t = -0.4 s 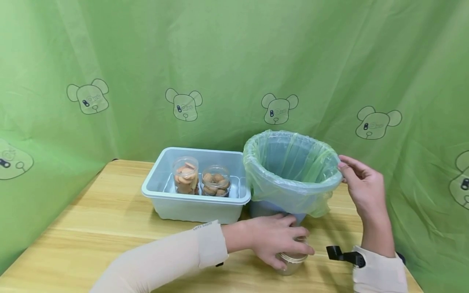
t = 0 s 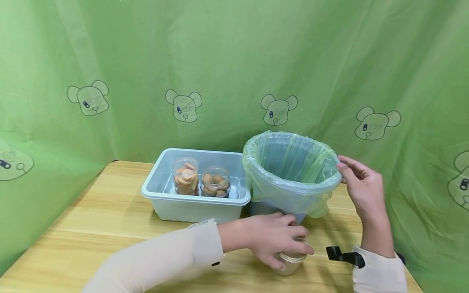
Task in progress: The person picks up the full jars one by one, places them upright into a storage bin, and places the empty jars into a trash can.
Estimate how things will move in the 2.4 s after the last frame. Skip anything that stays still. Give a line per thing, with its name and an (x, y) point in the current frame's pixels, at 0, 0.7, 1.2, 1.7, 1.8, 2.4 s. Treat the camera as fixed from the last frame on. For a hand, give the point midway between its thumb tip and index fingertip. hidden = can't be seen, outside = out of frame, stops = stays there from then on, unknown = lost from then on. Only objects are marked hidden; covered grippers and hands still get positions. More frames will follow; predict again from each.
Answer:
empty clear jar with gold lid: (288, 251) (292, 260) (303, 261) (315, 226) (313, 211) (292, 153)
left hand: (309, 259) (311, 267) (325, 262) (340, 230) (340, 220) (315, 152)

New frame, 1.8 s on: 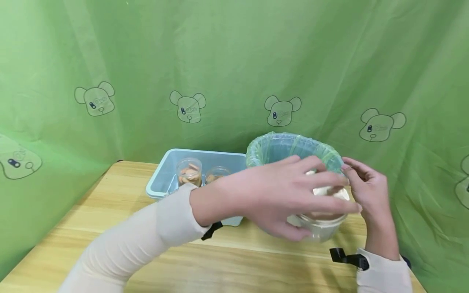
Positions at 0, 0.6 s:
empty clear jar with gold lid: (317, 212) (295, 153)
left hand: (344, 221) (319, 152)

